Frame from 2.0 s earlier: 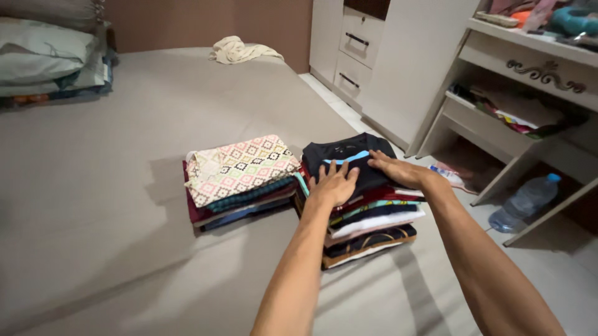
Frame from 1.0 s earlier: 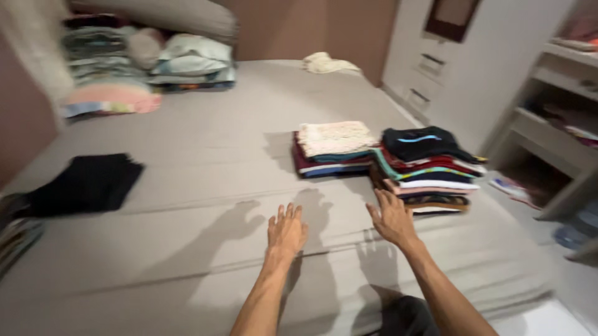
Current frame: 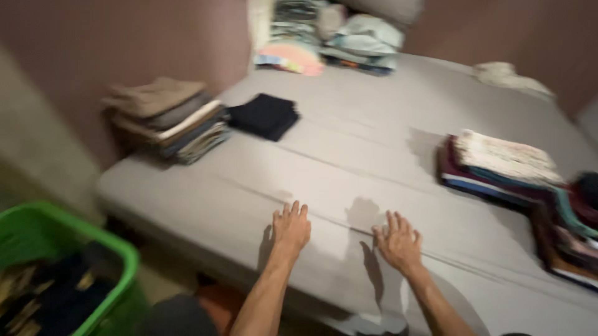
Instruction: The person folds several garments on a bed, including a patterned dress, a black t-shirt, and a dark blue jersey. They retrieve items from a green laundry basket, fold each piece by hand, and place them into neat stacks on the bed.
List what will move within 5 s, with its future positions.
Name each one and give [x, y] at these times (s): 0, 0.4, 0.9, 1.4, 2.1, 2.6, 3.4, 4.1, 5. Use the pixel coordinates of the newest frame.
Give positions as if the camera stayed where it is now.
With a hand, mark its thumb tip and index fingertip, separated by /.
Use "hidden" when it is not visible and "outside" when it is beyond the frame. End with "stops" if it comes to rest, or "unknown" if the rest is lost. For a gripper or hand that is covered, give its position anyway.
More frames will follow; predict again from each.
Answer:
navy and yellow jersey: [51, 297] [51, 297] [51, 297] [51, 297] [31, 321] outside [192, 168] [358, 197] [418, 223]
left hand: [306, 223]/[302, 209] [188, 218]/[185, 215] outside outside outside outside [62, 162]/[90, 162] [344, 120]/[348, 131] [438, 134]/[437, 131]
right hand: [375, 230]/[390, 213] [287, 206]/[299, 184] [135, 248]/[138, 218] [19, 335]/[11, 306] outside/[47, 323] outside [180, 43]/[173, 60] [379, 116]/[372, 125] [433, 187]/[428, 177]

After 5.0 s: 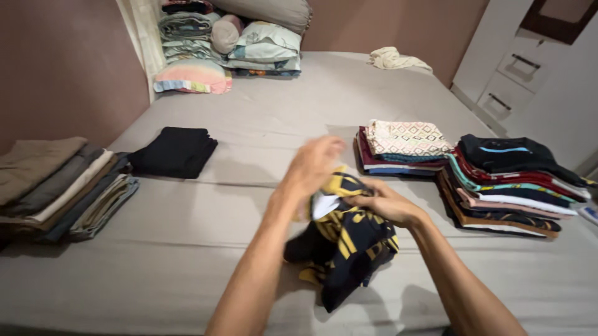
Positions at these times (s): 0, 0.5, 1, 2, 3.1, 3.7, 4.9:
navy and yellow jersey: [346, 238] [359, 239] [368, 255] [372, 269] [371, 252] [375, 249] [343, 230]
left hand: [337, 152]/[337, 147] [334, 195]/[333, 182] [357, 202]/[353, 182] [406, 209]/[394, 207] [243, 192]/[246, 196] [319, 239]/[316, 247] [217, 169]/[213, 169]
right hand: [348, 202]/[342, 191] [381, 207]/[377, 184] [383, 199]/[378, 196] [408, 227]/[395, 198] [465, 232]/[459, 234] [455, 235]/[451, 237] [449, 229]/[450, 226]

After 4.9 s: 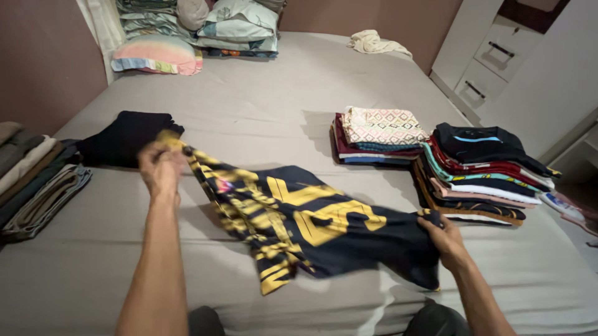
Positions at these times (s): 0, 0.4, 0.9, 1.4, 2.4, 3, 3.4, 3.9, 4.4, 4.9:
navy and yellow jersey: [313, 222] [314, 232] [308, 215] [297, 143] [283, 220] [281, 228] [280, 233] [279, 230] [281, 232] [269, 226]
left hand: [176, 155]/[172, 155] [282, 284]/[270, 258] [207, 209]/[206, 205] [61, 98]/[90, 96] [143, 268]/[159, 255] [250, 282]/[255, 277] [338, 287]/[331, 291] [342, 297]/[332, 292] [331, 329]/[335, 333] [307, 233]/[311, 218]
right hand: [422, 221]/[423, 217] [413, 226]/[414, 232] [434, 208]/[422, 218] [561, 91]/[513, 82] [386, 262]/[390, 276] [378, 282]/[387, 296] [386, 276]/[391, 286] [371, 311]/[383, 303] outside/[371, 301] [369, 234]/[364, 236]

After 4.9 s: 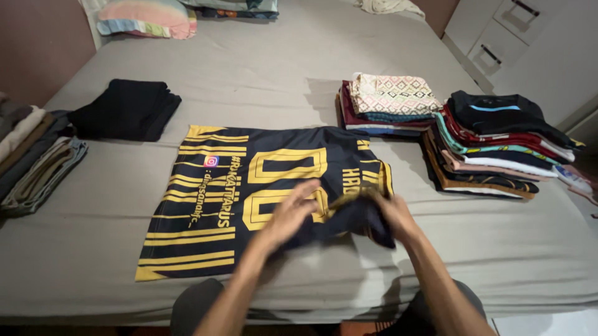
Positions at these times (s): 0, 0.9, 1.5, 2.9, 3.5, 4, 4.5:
navy and yellow jersey: [271, 198] [292, 198] [285, 197] [289, 210] [289, 205] [277, 206] [285, 209]
left hand: [311, 205]/[315, 189] [158, 246]/[164, 244] [165, 222]/[160, 226] [333, 187]/[328, 184] [204, 234]/[203, 231] [152, 235]/[147, 237] [176, 230]/[160, 216]
right hand: [374, 205]/[369, 207] [408, 228]/[410, 229] [402, 216]/[400, 225] [402, 235]/[404, 238] [389, 220]/[399, 204] [353, 235]/[366, 210] [364, 220]/[375, 206]

